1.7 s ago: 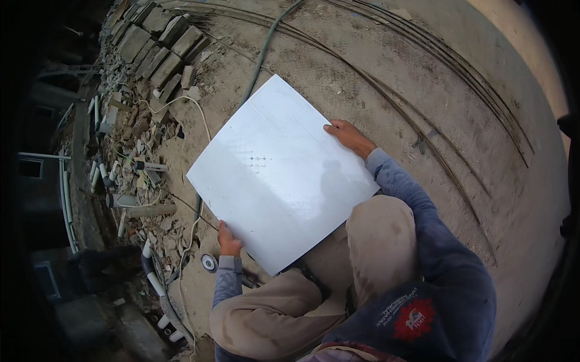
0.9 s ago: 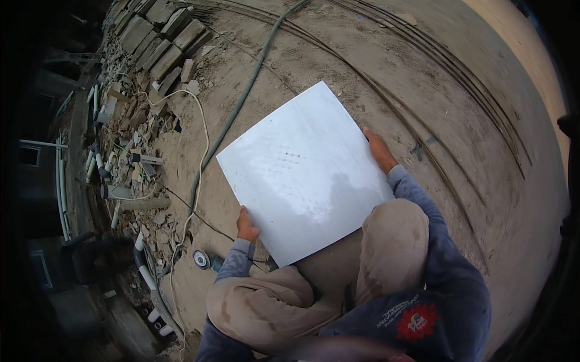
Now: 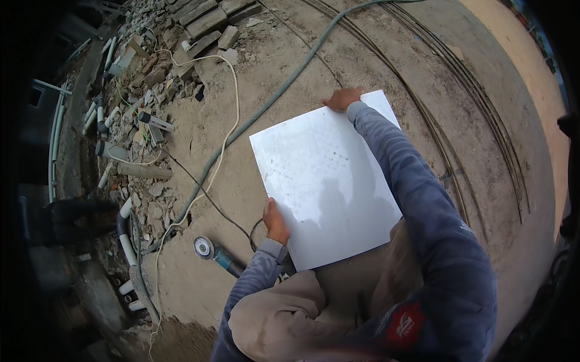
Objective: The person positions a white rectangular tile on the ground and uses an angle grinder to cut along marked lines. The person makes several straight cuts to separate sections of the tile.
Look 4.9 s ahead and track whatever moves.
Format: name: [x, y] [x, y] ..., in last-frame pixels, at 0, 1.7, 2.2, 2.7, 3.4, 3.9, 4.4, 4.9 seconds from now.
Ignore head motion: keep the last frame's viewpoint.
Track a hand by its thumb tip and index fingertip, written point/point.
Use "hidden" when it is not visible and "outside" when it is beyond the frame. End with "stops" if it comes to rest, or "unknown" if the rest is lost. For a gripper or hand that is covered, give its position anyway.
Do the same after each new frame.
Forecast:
large white glossy tile: [328, 179] [346, 193] [341, 181] [339, 176] stops
teal corded angle grinder: [221, 257] [221, 257] [221, 257] [220, 255] [205, 263] [271, 240] [309, 214] [339, 187]
left hand: [271, 199]/[278, 200] [280, 222]/[289, 224] [281, 218]/[288, 219] [233, 252]/[220, 265] [210, 272]/[222, 262] outside/[224, 321] [254, 329]/[228, 285] [327, 210]/[296, 192]
right hand: [321, 102]/[338, 99] [431, 200]/[417, 201] [431, 203]/[419, 204] [464, 214]/[446, 216] [373, 238]/[359, 222] [258, 251]/[234, 231] [301, 202]/[271, 199] [337, 149]/[301, 165]

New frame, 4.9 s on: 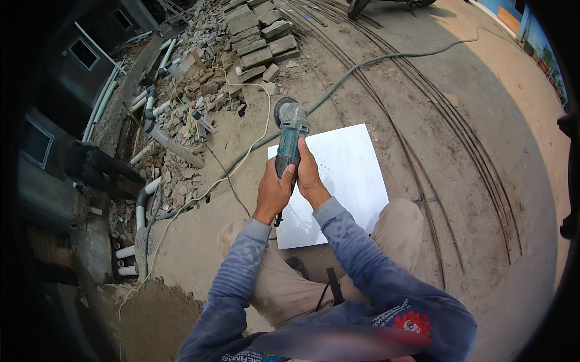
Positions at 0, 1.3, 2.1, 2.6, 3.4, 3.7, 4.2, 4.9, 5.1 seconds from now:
teal corded angle grinder: [289, 140] [272, 108] [342, 138] [337, 136] stops
left hand: [291, 166]/[281, 160] [256, 187]/[273, 207] [293, 238]/[286, 241] [272, 181]/[263, 187] [273, 182]/[273, 192] stops
right hand: [303, 137]/[286, 146] [284, 100]/[281, 104] [339, 156]/[351, 151] [331, 154]/[341, 149] stops

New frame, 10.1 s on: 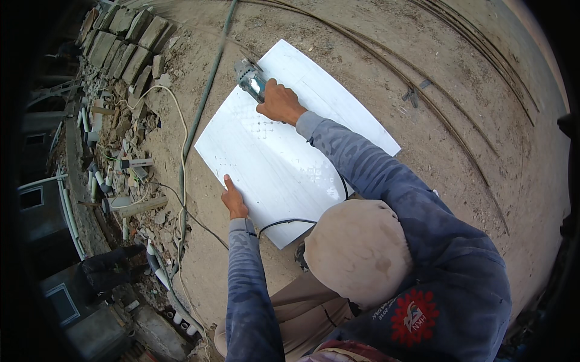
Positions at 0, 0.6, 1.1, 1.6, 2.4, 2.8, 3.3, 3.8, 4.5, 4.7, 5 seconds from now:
teal corded angle grinder: [255, 85] [257, 88] [259, 89] [261, 91] [265, 95] [267, 96] [269, 98] [271, 100] [273, 103] stops
right hand: [263, 107]/[274, 91] [266, 108]/[276, 94] [268, 111]/[278, 96] [271, 113]/[281, 98] [275, 118]/[286, 103] [277, 120]/[287, 104] [279, 123]/[290, 106] [281, 124]/[292, 108] [284, 128]/[295, 111] stops

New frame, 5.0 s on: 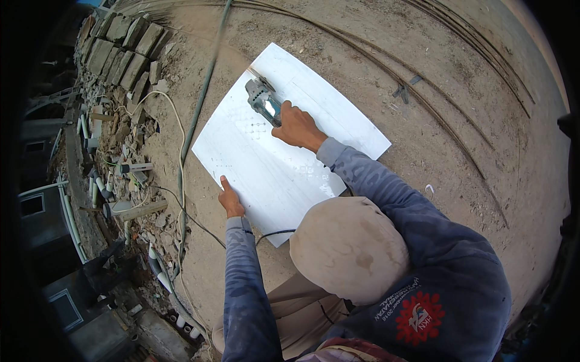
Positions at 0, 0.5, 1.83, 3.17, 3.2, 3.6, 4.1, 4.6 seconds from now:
large white glossy tile: [285, 142] [285, 142] [283, 141] [260, 120] [260, 120] [260, 120] [271, 137] [268, 140]
teal corded angle grinder: [267, 107] [269, 108] [263, 92] [335, 83] [332, 83] [280, 89] [257, 83] [263, 82]
left hand: [223, 176]/[232, 185] [223, 176]/[231, 185] [224, 177]/[233, 184] [189, 230]/[174, 247] [186, 226]/[171, 242] [180, 194]/[179, 198] [231, 108]/[233, 116] [230, 104]/[239, 113]
right hand: [279, 129]/[290, 114] [281, 131]/[291, 116] [271, 117]/[284, 101] [311, 105]/[344, 110] [307, 106]/[340, 111] [254, 110]/[282, 113] [240, 102]/[259, 103] [246, 97]/[263, 100]

